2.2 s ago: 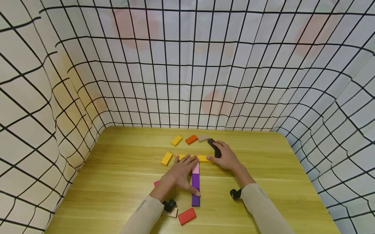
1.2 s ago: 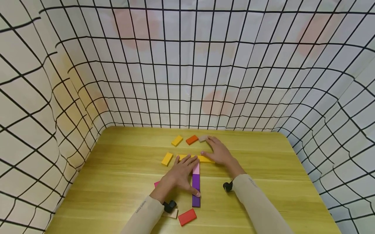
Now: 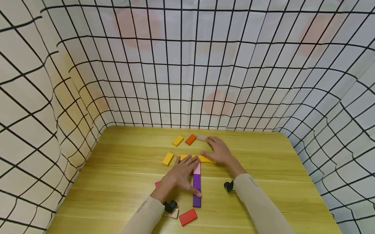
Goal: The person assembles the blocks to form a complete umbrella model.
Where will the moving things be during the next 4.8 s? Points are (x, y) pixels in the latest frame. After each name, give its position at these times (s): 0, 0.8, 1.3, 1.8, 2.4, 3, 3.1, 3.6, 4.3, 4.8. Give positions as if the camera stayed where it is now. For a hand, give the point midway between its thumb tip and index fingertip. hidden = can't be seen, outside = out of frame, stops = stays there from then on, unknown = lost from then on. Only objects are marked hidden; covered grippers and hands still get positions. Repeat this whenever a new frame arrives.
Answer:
yellow block: (168, 159) (168, 159) (168, 159) (168, 159) (168, 159) (168, 159) (168, 159) (168, 159) (169, 158) (171, 152)
right hand: (206, 144) (206, 147) (210, 147) (213, 150) stops

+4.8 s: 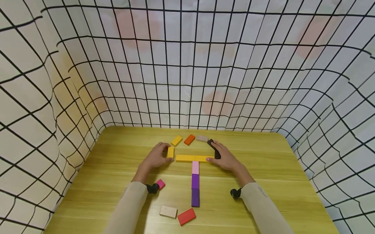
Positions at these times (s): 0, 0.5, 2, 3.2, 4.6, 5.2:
left hand: (175, 153) (174, 153) (175, 154) (177, 140) (181, 142) (180, 143)

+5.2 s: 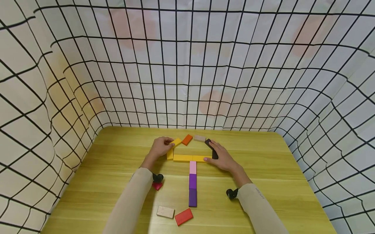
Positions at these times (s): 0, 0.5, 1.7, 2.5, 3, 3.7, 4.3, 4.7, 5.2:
left hand: (177, 143) (177, 143) (195, 143) (192, 144) (192, 144) (191, 150) stops

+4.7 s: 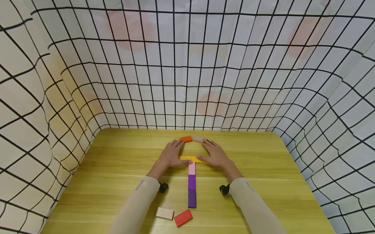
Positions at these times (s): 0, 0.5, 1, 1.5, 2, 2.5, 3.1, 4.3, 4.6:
right hand: (202, 148) (205, 147) (213, 154) (211, 164) (202, 176) (195, 183) stops

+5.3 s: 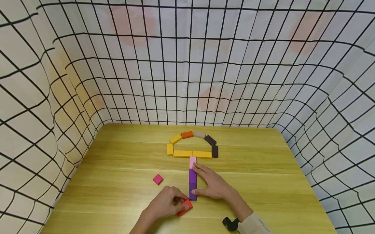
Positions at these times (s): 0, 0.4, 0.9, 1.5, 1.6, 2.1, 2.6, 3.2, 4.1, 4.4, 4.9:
left hand: (191, 203) (191, 203) (189, 198) (174, 203) (173, 205) (174, 204) (175, 205) (177, 206) (179, 206) (179, 206) (178, 203)

